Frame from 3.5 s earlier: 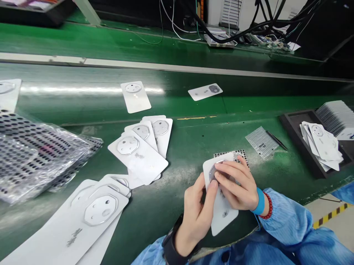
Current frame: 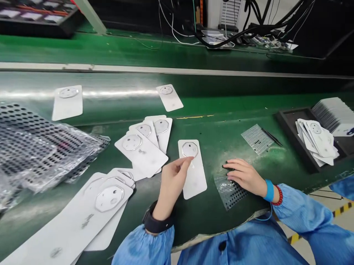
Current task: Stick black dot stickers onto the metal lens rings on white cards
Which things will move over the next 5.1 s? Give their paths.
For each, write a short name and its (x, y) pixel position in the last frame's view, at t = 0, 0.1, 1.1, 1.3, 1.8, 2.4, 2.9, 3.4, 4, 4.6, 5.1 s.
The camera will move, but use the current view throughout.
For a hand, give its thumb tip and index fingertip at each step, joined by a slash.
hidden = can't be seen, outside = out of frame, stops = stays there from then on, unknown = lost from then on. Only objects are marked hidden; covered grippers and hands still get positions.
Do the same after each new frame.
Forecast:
white card with metal lens ring: (192, 169) (196, 170) (209, 174) (209, 174) (209, 176) (205, 178) (204, 177) (201, 179) (208, 186) (196, 174) (207, 179)
clear sheet of black dot stickers: (231, 188) (229, 186) (225, 160) (222, 159) (231, 156) (228, 157) (228, 156) (228, 160) (216, 156) (227, 162) (229, 161)
left hand: (192, 158)/(195, 158) (199, 158)/(201, 160) (213, 166)/(217, 170) (205, 163)/(209, 167) (209, 168)/(207, 160) (207, 168)/(203, 162) (208, 170)/(204, 168) (203, 164)/(207, 167) (213, 169)/(216, 172) (191, 158)/(179, 147) (205, 171)/(208, 164)
right hand: (229, 181)/(226, 179) (228, 176)/(225, 175) (214, 170)/(209, 174) (216, 169)/(212, 174) (215, 161)/(212, 166) (217, 172)/(206, 169) (214, 169)/(213, 146) (229, 165)/(221, 164) (217, 170)/(212, 173) (224, 161)/(223, 166) (213, 170)/(205, 171)

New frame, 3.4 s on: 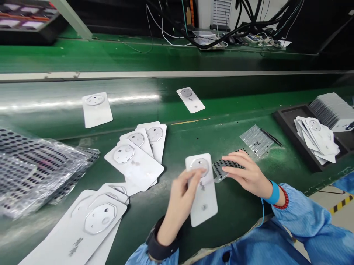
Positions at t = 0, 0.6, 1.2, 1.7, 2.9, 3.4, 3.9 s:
white card with metal lens ring: (201, 189) (209, 196) (195, 184) (206, 191) (289, 137) (320, 134) (320, 134)
clear sheet of black dot stickers: (228, 166) (216, 163) (228, 168) stops
left hand: (201, 172)/(207, 174) (212, 176)/(216, 179) (188, 167)/(175, 155) (204, 180)/(207, 172) unknown
right hand: (229, 171)/(221, 171) (217, 178)/(212, 181) (224, 167)/(223, 172) (212, 179)/(204, 181) (280, 136)/(281, 131) (230, 113)/(238, 101) unknown

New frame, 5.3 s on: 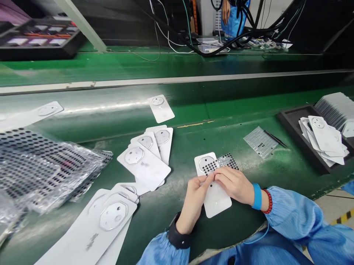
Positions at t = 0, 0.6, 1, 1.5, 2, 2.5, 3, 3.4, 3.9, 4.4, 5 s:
white card with metal lens ring: (212, 185) (211, 190) (207, 191) (200, 196) (191, 185) (219, 189) (219, 189) (202, 179) (216, 188) (218, 190) (216, 197)
clear sheet of black dot stickers: (220, 167) (226, 166) (231, 165) (226, 170) (228, 164) (217, 166) (223, 168) (226, 160) (233, 154) stops
left hand: (217, 172)/(219, 184) (210, 179)/(209, 173) (208, 179)/(206, 176) (199, 178)/(195, 172) (189, 171)/(171, 161) (217, 176)/(220, 183) (216, 177)/(212, 189) (201, 170)/(190, 161) (212, 177)/(215, 171) (212, 180)/(217, 177) (209, 181)/(214, 186)
right hand: (216, 179)/(214, 182) (216, 170)/(212, 175) (220, 181)/(206, 179) (223, 179)/(212, 174) (234, 171)/(227, 164) (223, 175)/(216, 174) (216, 177)/(215, 179) (227, 164)/(226, 168) (218, 174)/(217, 179) (218, 177)/(210, 181) (222, 187)/(207, 183)

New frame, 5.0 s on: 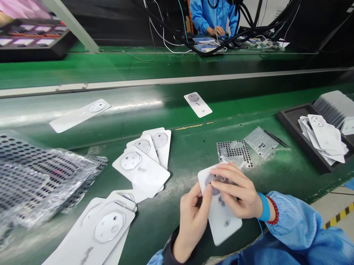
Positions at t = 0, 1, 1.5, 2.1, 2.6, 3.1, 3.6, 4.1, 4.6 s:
white card with metal lens ring: (220, 202) (219, 205) (220, 188) (330, 136) stops
white card with metal lens ring: (198, 105) (198, 105) (198, 105) (198, 105) (209, 97) (193, 193) (222, 199) stops
clear sheet of black dot stickers: (234, 156) (234, 156) (234, 156) (234, 156) (234, 156) (232, 156) (233, 170) stops
left hand: (211, 186)/(216, 190) (212, 190)/(216, 202) unknown
right hand: (225, 191)/(210, 188) (220, 188)/(215, 173) (237, 195)/(233, 171) (254, 118)/(260, 109) (213, 114)/(216, 106) (230, 169)/(227, 168) (227, 194)/(222, 187) (224, 184)/(223, 189) (225, 187)/(218, 189)

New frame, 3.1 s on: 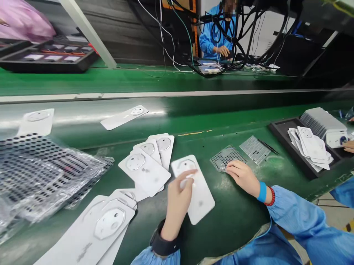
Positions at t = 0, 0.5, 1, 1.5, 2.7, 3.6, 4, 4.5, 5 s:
white card with metal lens ring: (192, 188) (217, 197) (217, 197) (217, 197) (207, 192) (199, 191) (212, 187) (212, 187) (200, 189)
clear sheet of black dot stickers: (228, 160) (229, 172) (230, 175) (229, 174) (232, 170) (228, 171) (221, 170) (223, 179) (228, 172)
left hand: (195, 177)/(190, 166) (220, 183)/(221, 185) (220, 182)/(219, 196) (214, 181)/(215, 184) (209, 182)/(208, 180) (197, 177)/(190, 171) (216, 182)/(219, 188) (213, 184)/(213, 189) (194, 174)/(189, 166)
right hand: (226, 173)/(224, 172) (222, 193)/(218, 187) (220, 185)/(219, 190) (221, 189)/(215, 191) (220, 185)/(205, 184) (229, 182)/(224, 180) (224, 188)/(219, 183) (214, 187)/(211, 192) (225, 180)/(223, 184)

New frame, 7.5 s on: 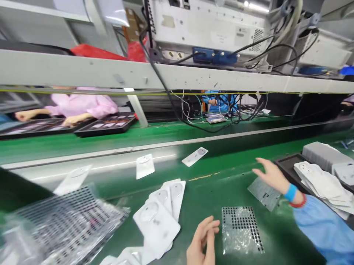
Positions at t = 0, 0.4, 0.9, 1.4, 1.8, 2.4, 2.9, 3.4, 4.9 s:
white card with metal lens ring: (195, 157) (194, 156) (195, 182) (197, 246) (222, 249) (222, 249) (200, 232) (217, 244) (231, 255)
clear sheet of black dot stickers: (242, 229) (242, 229) (242, 229) (222, 212) (225, 223) (219, 217) (233, 229) (240, 220) (241, 224)
left hand: (209, 227)/(211, 221) (203, 225)/(208, 221) (177, 222)/(174, 212) (195, 223)/(187, 209) (225, 228)/(227, 237) unknown
right hand: (253, 170)/(254, 161) (200, 153)/(203, 150) (204, 163)/(205, 162) (222, 215)/(218, 201) (239, 226)/(224, 225) (221, 231)/(219, 238) (231, 222)/(231, 230) (221, 226)/(213, 229) (246, 239)/(231, 230)

